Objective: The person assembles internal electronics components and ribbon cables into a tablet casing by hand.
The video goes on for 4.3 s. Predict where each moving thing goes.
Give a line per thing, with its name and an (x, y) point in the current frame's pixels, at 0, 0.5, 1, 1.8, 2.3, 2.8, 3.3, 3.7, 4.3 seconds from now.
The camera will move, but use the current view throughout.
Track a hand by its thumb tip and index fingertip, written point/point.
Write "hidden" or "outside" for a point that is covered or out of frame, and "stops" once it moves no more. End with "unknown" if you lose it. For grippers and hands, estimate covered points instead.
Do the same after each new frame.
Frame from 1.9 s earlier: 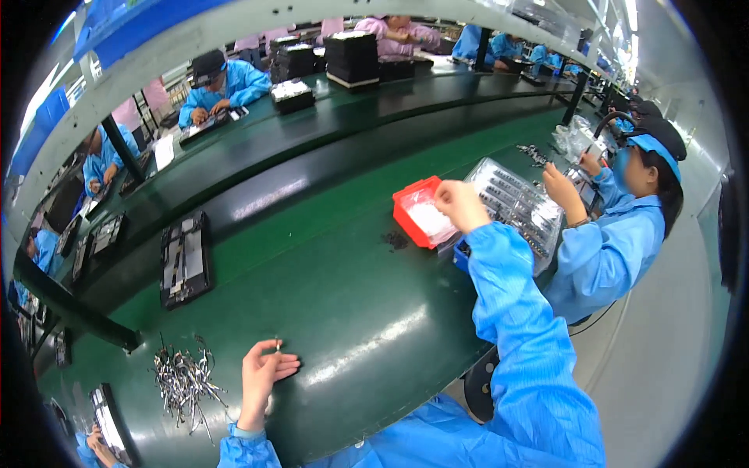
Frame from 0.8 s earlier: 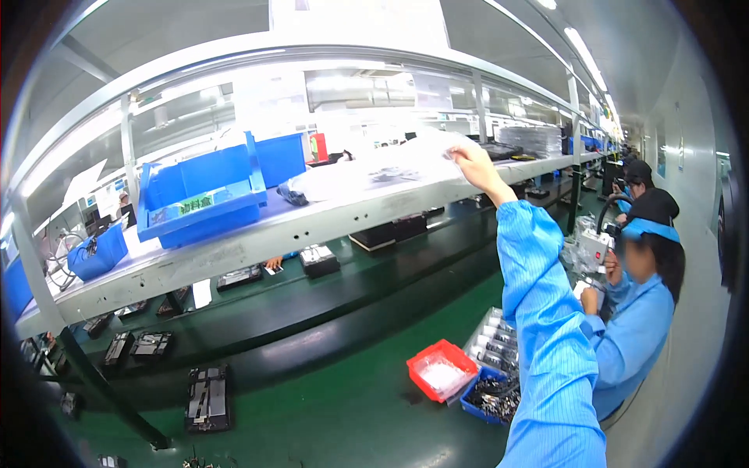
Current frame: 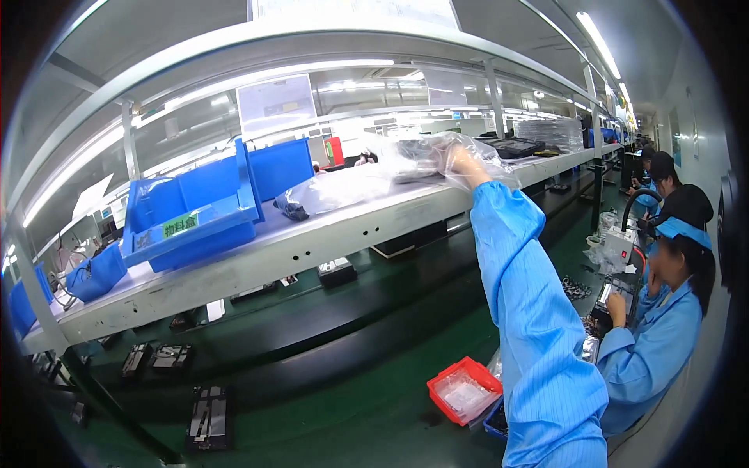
large clear plastic bag: (435, 159) (480, 157) (456, 179) stops
clear zip bag with white label: hidden hidden (506, 303) outside stops
empty clear zip bag: (337, 188) (337, 188) (337, 188) (359, 181) (432, 168) (411, 450) (393, 448) (393, 452) (407, 466)
bundle of ribbon cables with gold connectors: hidden hidden (506, 307) outside stops
left hand: outside (290, 462)/(295, 462) (349, 464)/(358, 452) outside (274, 448)/(274, 441) (331, 452)/(326, 426) (312, 451)/(304, 447) (334, 457)/(329, 446) (368, 466)/(352, 463)
right hand: (426, 159)/(417, 155) (480, 148)/(475, 146) (580, 296)/(558, 319) (372, 170)/(388, 168) (389, 102)/(380, 80) (445, 390)/(424, 371) (427, 407)/(402, 379) (406, 426)/(382, 404) (397, 450)/(351, 436)

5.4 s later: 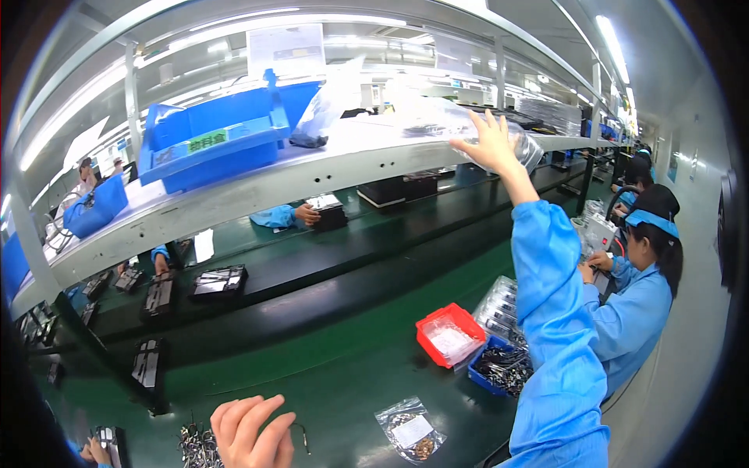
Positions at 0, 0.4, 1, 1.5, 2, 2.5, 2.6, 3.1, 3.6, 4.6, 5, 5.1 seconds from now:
large clear plastic bag: (462, 126) (447, 101) (441, 120) hidden hidden hidden hidden hidden hidden hidden hidden hidden
clear zip bag with white label: (411, 431) (411, 431) (411, 431) (402, 456) outside outside outside outside outside (409, 467) (382, 465) (382, 466)
bundle of ribbon cables with gold connectors: (413, 435) (413, 435) (413, 435) (404, 458) outside hidden hidden hidden hidden outside outside outside
left hand: (282, 427)/(290, 415) (268, 422)/(274, 411) (296, 460)/(296, 449) outside/(339, 467) outside/(349, 465) outside outside outside outside outside outside/(339, 465) outside/(340, 467)
right hand: (455, 141)/(467, 115) (474, 76)/(467, 80) (431, 138)/(427, 130) (394, 438)/(379, 428) (363, 455)/(348, 447) outside outside outside outside (451, 443)/(444, 451) (430, 460)/(428, 452) (431, 461)/(419, 450)

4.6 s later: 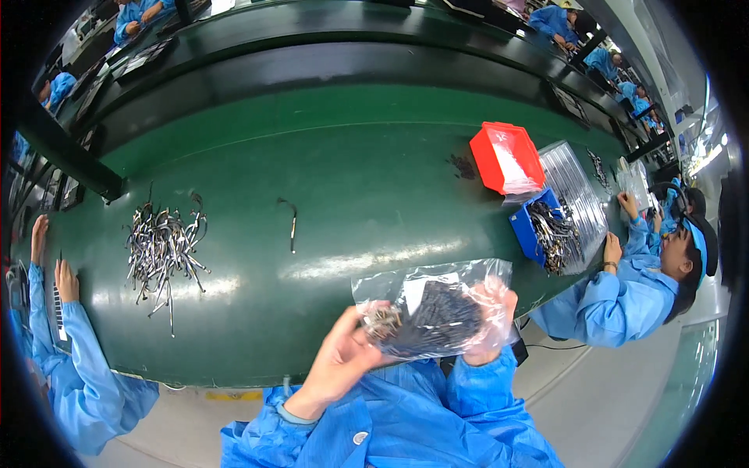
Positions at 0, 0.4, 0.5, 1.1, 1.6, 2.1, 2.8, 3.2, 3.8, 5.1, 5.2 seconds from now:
clear zip bag with white label: (431, 308) (403, 295) (402, 296) (377, 301) (382, 287) (380, 283) (380, 255) (378, 252) (347, 229) (321, 303) (332, 302)
bundle of ribbon cables with gold connectors: (424, 318) (386, 306) (386, 309) (373, 302) (384, 290) (386, 291) (386, 284) (399, 278) (420, 267) (416, 280) (412, 286)
left hand: (378, 355)/(385, 303) (347, 325)/(350, 281) (343, 324)/(349, 285) (333, 297)/(323, 284) (336, 269)/(336, 270) (339, 252)/(340, 251) (357, 214)/(352, 204) (349, 204)/(347, 190) (309, 183)/(304, 178) (272, 236)/(275, 232) (276, 237)/(278, 232)
right hand: (494, 292)/(479, 299) (462, 306)/(469, 295) (462, 307)/(458, 287) (430, 320)/(409, 311) (411, 305)/(414, 272) (396, 305)/(403, 280) (387, 281)/(377, 264) (395, 290)/(383, 275) (421, 276)/(416, 263) (421, 265)/(416, 239) (393, 278)/(386, 241)

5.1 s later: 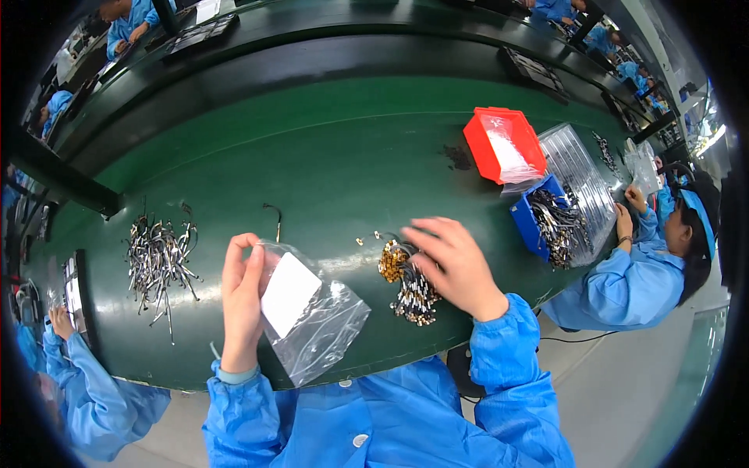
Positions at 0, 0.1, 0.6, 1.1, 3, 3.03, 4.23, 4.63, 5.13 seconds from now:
clear zip bag with white label: (307, 310) (317, 308) (334, 305) (502, 150) hidden hidden hidden hidden hidden
bundle of ribbon cables with gold connectors: (408, 281) (405, 287) (434, 243) (443, 235) (396, 216) (396, 215) (383, 227) stops
left hand: (256, 244)/(259, 240) (259, 245)/(262, 240) (274, 258)/(272, 248) (331, 283)/(317, 247) (426, 287)/(423, 240) (431, 283)/(424, 238) (449, 289)/(436, 262) (454, 286)/(446, 259) (453, 282)/(441, 254)
right hand: (413, 265)/(406, 237) (384, 279)/(374, 241) (426, 212)/(427, 185) (520, 168)/(523, 136) (457, 215)/(445, 200) (463, 211)/(453, 194) (460, 195)/(461, 180) (455, 237)/(447, 218) (458, 256)/(445, 233)

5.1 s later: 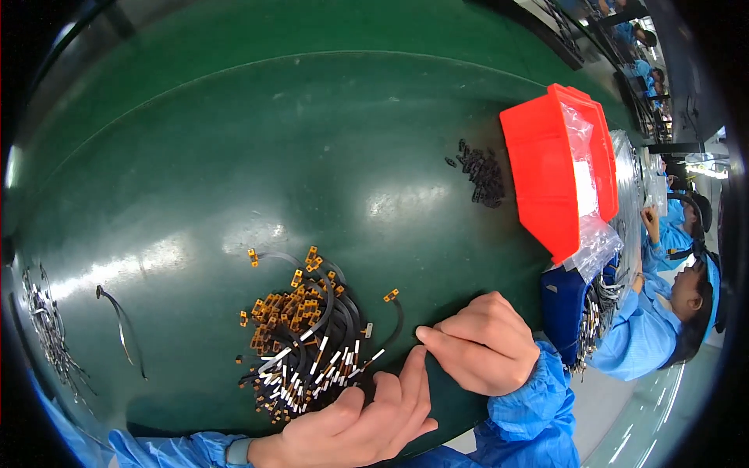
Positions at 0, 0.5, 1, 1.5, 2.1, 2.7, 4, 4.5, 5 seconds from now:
bundle of ribbon cables with gold connectors: (302, 337) (302, 337) (302, 337) (302, 337) (302, 337) (302, 337) (296, 314) (306, 321) (296, 332)
black ribbon cable with gold connector: (399, 322) (399, 322) (398, 310) (396, 340) (401, 329) (396, 334) hidden hidden hidden
black ribbon cable with gold connector: hidden hidden hidden hidden hidden hidden (348, 312) (391, 333) (386, 317)
left hand: (426, 411)/(412, 366) (426, 410)/(399, 372) (424, 400)/(396, 340) (424, 415)/(405, 362) (455, 406)/(411, 350) (451, 411)/(407, 363) (338, 375)/(341, 355) (330, 376)/(339, 353) (362, 394)/(373, 377)
right hand: (441, 355)/(427, 331) (441, 346)/(416, 330) (471, 228)/(471, 194) (463, 278)/(470, 258) (412, 317)/(415, 302) (425, 341)/(402, 317) (374, 327)/(367, 313) (411, 314)/(419, 300) (394, 288)/(411, 276)

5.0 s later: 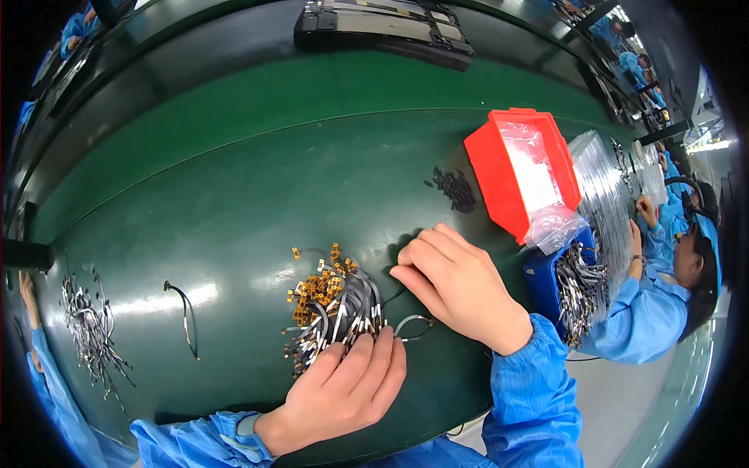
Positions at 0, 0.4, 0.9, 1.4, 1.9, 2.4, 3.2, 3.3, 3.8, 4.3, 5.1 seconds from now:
bundle of ribbon cables with gold connectors: (336, 310) (336, 310) (336, 310) (336, 310) (336, 310) (336, 310) (336, 310) (336, 310) (330, 302) (326, 306) (393, 290)
black ribbon cable with gold connector: (396, 295) (414, 297) (422, 304) (422, 301) (421, 291) (417, 291) (420, 294) (420, 295) (409, 329) (445, 351) (294, 430)
left hand: (382, 364)/(390, 347) (387, 374)/(390, 355) (404, 378)/(387, 340) (432, 365)/(423, 336) (431, 359)/(419, 319) (433, 362)/(416, 321) (434, 362)/(418, 321) (434, 362)/(417, 323) (390, 375)/(387, 306) (367, 377)/(377, 312) (267, 458)/(260, 434)
right hand: (401, 276)/(411, 265) (418, 272)/(418, 251) (440, 321)/(425, 307) (434, 199)/(434, 181) (441, 260)/(433, 240) (429, 268)/(429, 256) (442, 307)/(428, 287) (441, 309)/(425, 286) (424, 359)/(416, 307) (475, 355)/(463, 341) (335, 429)/(316, 425)

